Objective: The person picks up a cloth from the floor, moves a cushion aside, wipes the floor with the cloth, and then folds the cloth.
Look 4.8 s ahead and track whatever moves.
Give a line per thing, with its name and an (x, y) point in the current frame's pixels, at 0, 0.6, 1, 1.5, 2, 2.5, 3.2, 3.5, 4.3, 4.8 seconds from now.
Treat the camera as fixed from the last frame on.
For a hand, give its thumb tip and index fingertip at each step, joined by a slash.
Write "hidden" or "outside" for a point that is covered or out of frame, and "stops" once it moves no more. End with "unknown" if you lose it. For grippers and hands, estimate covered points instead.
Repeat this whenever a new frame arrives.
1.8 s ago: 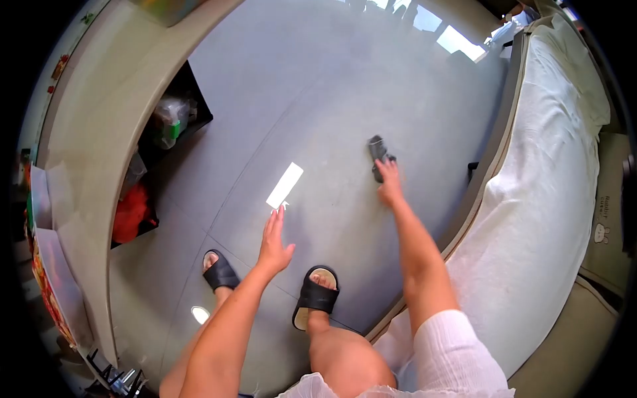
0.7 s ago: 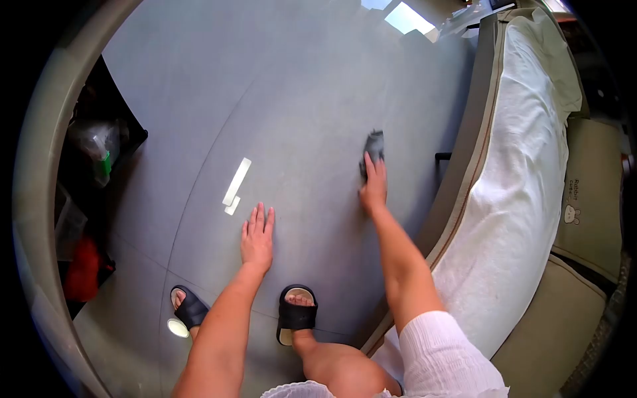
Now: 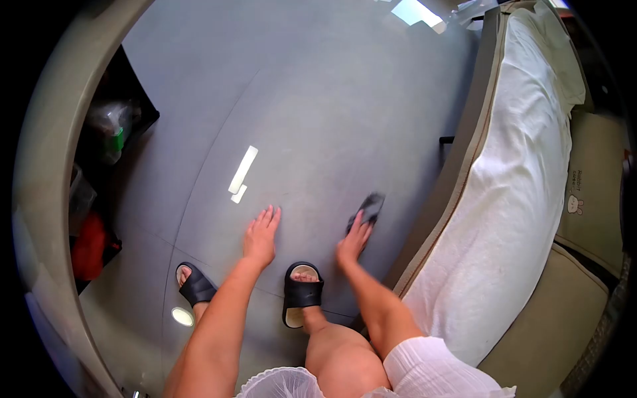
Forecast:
small dark gray cloth: (366, 213) (238, 252) (246, 177) (204, 174) (216, 205) (226, 194) (216, 269) (200, 314) (163, 351) (219, 393)
left hand: (271, 243)/(277, 209) (236, 285)/(216, 252) (226, 293)/(205, 264) (211, 300)/(188, 276) (211, 301)/(187, 278) (214, 299)/(190, 276) (213, 306)/(184, 281) (209, 336)/(155, 310) (159, 354)/(162, 345) (206, 387)/(186, 361)
right hand: (346, 235)/(359, 209) (257, 264)/(239, 258) (255, 208)/(238, 190) (208, 189)/(193, 175) (227, 220)/(210, 214) (249, 205)/(229, 199) (239, 265)/(219, 268) (216, 308)/(192, 314) (162, 346)/(167, 332) (211, 397)/(216, 388)

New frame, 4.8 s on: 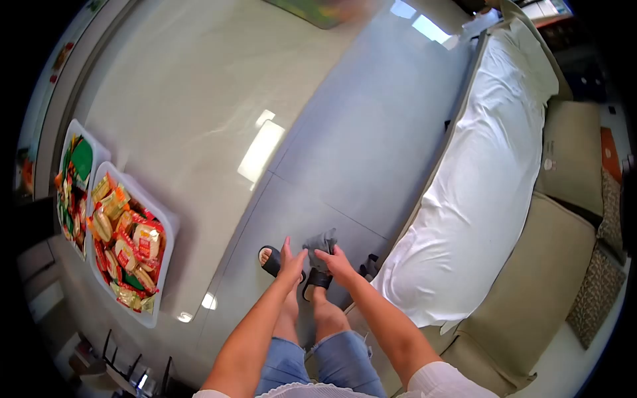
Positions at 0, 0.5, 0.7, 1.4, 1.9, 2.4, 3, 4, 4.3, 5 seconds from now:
small dark gray cloth: (320, 247) (370, 208) (355, 207) (383, 187) (378, 206) (362, 241) (367, 234) (326, 216) (359, 180) (308, 186)
left hand: (305, 250)/(287, 236) (314, 235)/(307, 208) (308, 217)/(301, 188) (310, 215)/(306, 180) (310, 214)/(306, 180) (310, 213)/(318, 184) (323, 226)/(338, 214) (314, 228)/(325, 203) (289, 219)/(289, 190) (276, 218)/(272, 193)
right hand: (316, 248)/(317, 246) (363, 215)/(374, 204) (351, 214)/(361, 201) (384, 195)/(386, 184) (369, 219)/(377, 210) (355, 246)/(368, 240) (362, 240)/(373, 232) (328, 223)/(325, 210) (361, 188)/(363, 173) (312, 194)/(303, 186)

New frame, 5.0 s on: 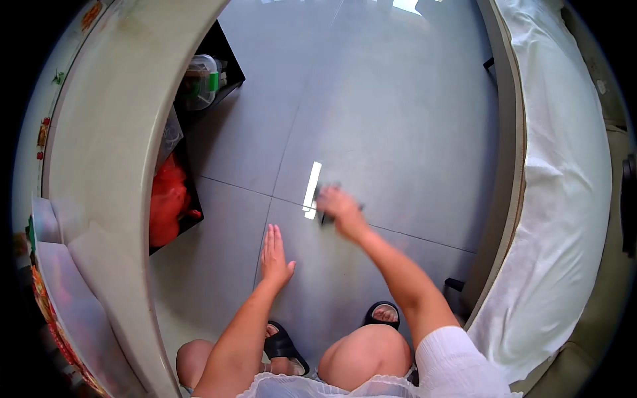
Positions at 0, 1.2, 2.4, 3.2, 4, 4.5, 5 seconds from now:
small dark gray cloth: (328, 202) (285, 276) (378, 336) (358, 302) (298, 283) (267, 287) (251, 286)
left hand: (292, 262)/(275, 226) (282, 296)/(256, 276) (318, 369)/(307, 342) (301, 331)/(287, 299) (286, 334)/(271, 307) (274, 339)/(259, 316) (275, 344)/(255, 323)
right hand: (339, 212)/(320, 204) (288, 284)/(278, 280) (379, 347)/(389, 331) (365, 309)/(358, 297) (306, 288)/(292, 282) (276, 292)/(263, 286) (258, 291)/(246, 284)

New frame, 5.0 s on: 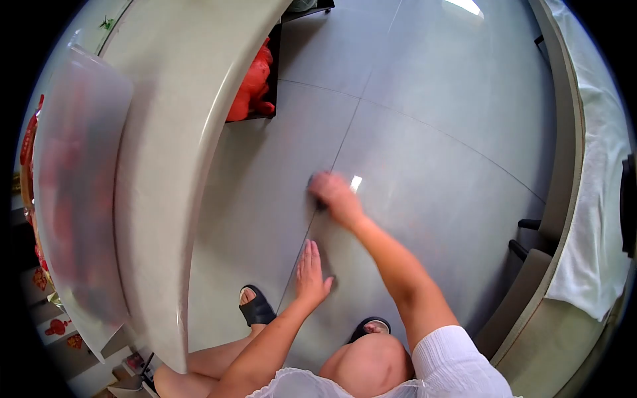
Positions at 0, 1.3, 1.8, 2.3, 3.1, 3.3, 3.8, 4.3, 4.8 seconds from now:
small dark gray cloth: (320, 191) (377, 270) (415, 253) (390, 253) (404, 334) (395, 305) (445, 269) (446, 260) (462, 284)
left hand: (330, 278)/(312, 244) (359, 265)/(366, 228) (347, 270)/(364, 228) (319, 299)/(339, 274) (337, 314)/(352, 295) (348, 296)/(358, 273) (369, 302)/(370, 256) (380, 304)/(370, 257) (380, 303)/(370, 256)
right hand: (327, 199)/(314, 187) (386, 276)/(371, 271) (417, 264)/(413, 249) (394, 263)/(388, 247) (412, 345)/(412, 326) (400, 315)/(402, 298) (438, 279)/(446, 261) (435, 272)/(446, 254) (451, 291)/(463, 277)

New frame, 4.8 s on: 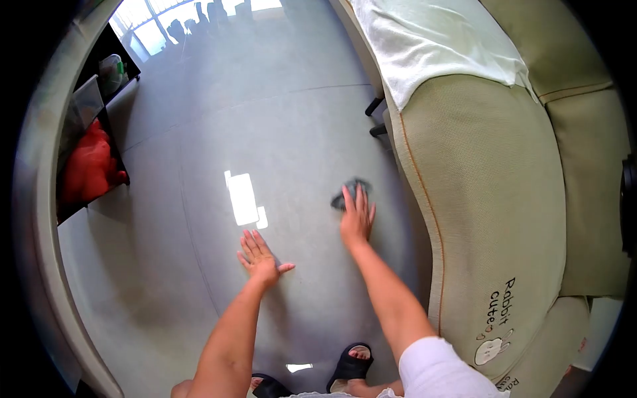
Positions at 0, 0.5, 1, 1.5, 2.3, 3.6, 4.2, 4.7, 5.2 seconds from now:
small dark gray cloth: (350, 195) (368, 217) (346, 216) (297, 222) (263, 315) (337, 275) (292, 296) (331, 325) (341, 311)
left hand: (295, 267)/(251, 233) (295, 268)/(252, 233) (269, 270)/(253, 244) (243, 308)/(232, 287) (227, 317)/(215, 295) (267, 306)/(275, 278) (266, 294)/(274, 275) (266, 294)/(275, 274) (277, 327)/(288, 296)
right hand: (347, 208)/(344, 188) (364, 230)/(364, 210) (345, 229)/(338, 212) (301, 232)/(287, 220) (277, 314)/(262, 319) (338, 290)/(327, 277) (304, 311)/(285, 302) (334, 331)/(338, 310) (343, 321)/(341, 306)

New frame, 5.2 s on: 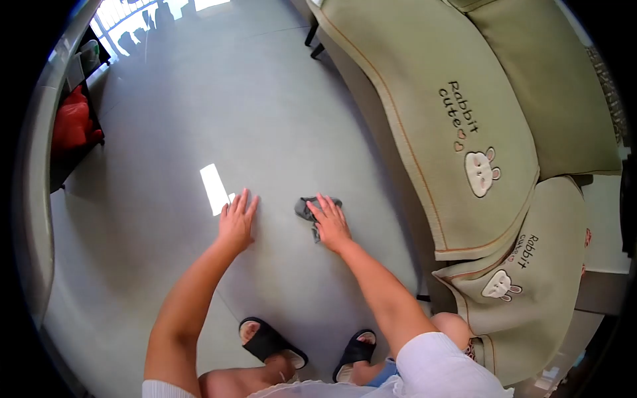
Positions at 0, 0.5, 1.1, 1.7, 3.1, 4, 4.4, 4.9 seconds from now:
small dark gray cloth: (315, 211) (324, 189) (359, 219) (254, 243) (276, 255) (204, 265) (282, 255) (220, 310)
left hand: (251, 242)/(255, 196) (299, 256)/(302, 220) (303, 277)/(309, 245) (253, 308)/(238, 281) (238, 348)/(217, 338) (239, 339)/(219, 327) (245, 353)/(227, 342) (233, 360)/(216, 350)
right hand: (320, 224)/(312, 203) (333, 201)/(320, 184) (358, 229)/(357, 212) (268, 255)/(255, 239) (285, 279)/(271, 259) (222, 265)/(203, 258) (292, 270)/(282, 255) (243, 310)/(223, 305)

